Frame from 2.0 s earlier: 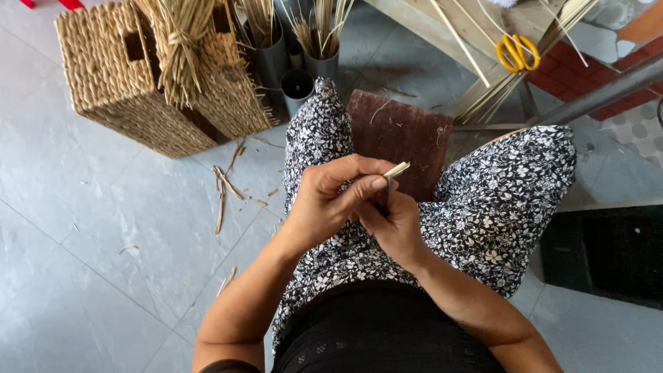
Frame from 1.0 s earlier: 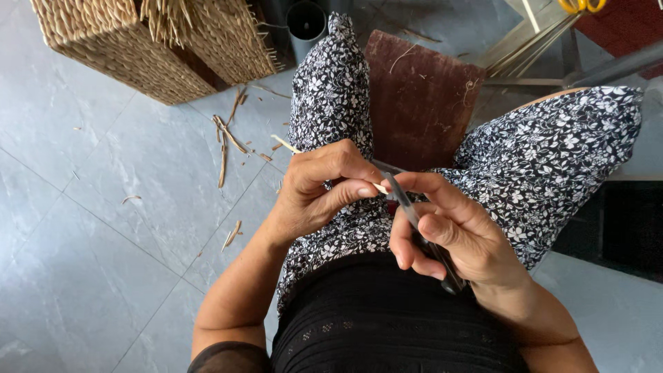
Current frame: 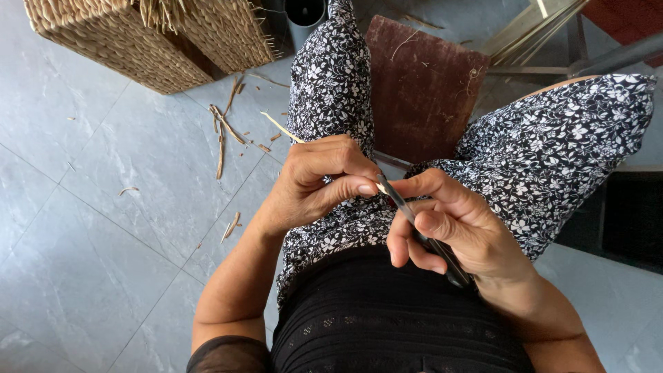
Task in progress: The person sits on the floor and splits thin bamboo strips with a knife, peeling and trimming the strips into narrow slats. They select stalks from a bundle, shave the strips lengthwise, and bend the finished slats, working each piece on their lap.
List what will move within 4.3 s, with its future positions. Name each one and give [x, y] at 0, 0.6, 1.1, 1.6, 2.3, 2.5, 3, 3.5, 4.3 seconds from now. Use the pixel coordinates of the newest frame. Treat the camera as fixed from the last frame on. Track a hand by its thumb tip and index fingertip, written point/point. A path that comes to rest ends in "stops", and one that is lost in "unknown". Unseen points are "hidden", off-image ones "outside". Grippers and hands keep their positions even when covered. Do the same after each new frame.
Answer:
pale bamboo strip: [296, 139] [294, 147] [289, 155] [284, 162] [285, 167] [280, 169] [273, 179] [283, 174] [279, 183]
black-handled knife: [421, 229] [419, 234] [415, 236] [410, 231] [413, 225] [410, 223] [406, 212] [418, 221] [412, 216]
left hand: [376, 189]/[372, 182] [378, 196]/[379, 192] [376, 198]/[376, 195] [373, 193]/[372, 192] [376, 194]/[377, 193] [374, 192]/[376, 189] [370, 178]/[369, 184] [376, 194]/[374, 196] [373, 188]/[371, 194]
right hand: [429, 212]/[391, 192] [425, 216]/[395, 200] [420, 215]/[393, 204] [414, 207]/[393, 198] [417, 204]/[390, 196] [413, 200]/[391, 193] [401, 186]/[385, 182] [418, 195]/[394, 192] [412, 190]/[390, 186]

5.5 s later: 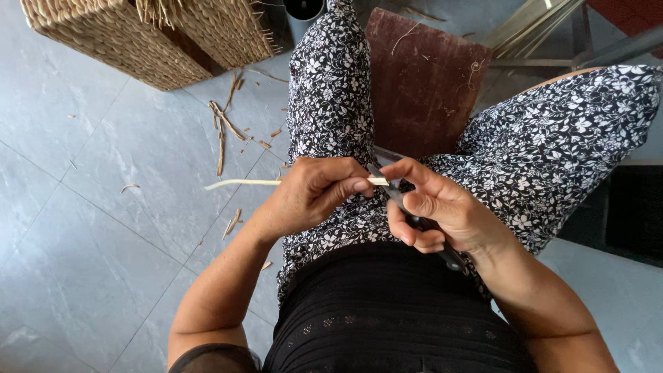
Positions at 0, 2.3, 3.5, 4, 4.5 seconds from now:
pale bamboo strip: [273, 182] [273, 246] [391, 208] [396, 202] [404, 160]
black-handled knife: [414, 218] hidden [457, 242] [453, 209] [488, 152]
left hand: [367, 184]/[367, 189] [374, 315]/[380, 314] [378, 208]/[375, 203] [357, 194]/[352, 192] [393, 162]/[389, 165]
right hand: [414, 192]/[384, 179] [476, 304]/[484, 313] [478, 244]/[431, 182] [465, 211]/[432, 187] [502, 139]/[468, 98]

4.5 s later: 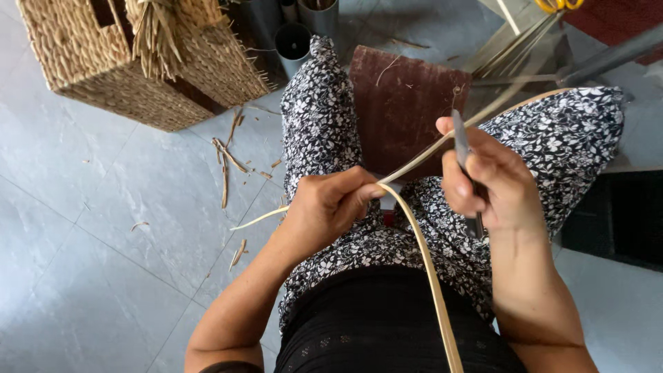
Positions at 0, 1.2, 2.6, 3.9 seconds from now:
pale bamboo strip: [390, 186] [385, 162] [375, 144] [374, 129]
black-handled knife: [468, 174] [442, 178] [405, 175] [399, 145]
left hand: [380, 189]/[376, 192] [373, 163]/[370, 166] [344, 146]/[344, 149] [354, 128]/[352, 131]
right hand: [479, 161]/[444, 125] [437, 163]/[407, 131] [384, 151]/[362, 134] [388, 124]/[370, 105]

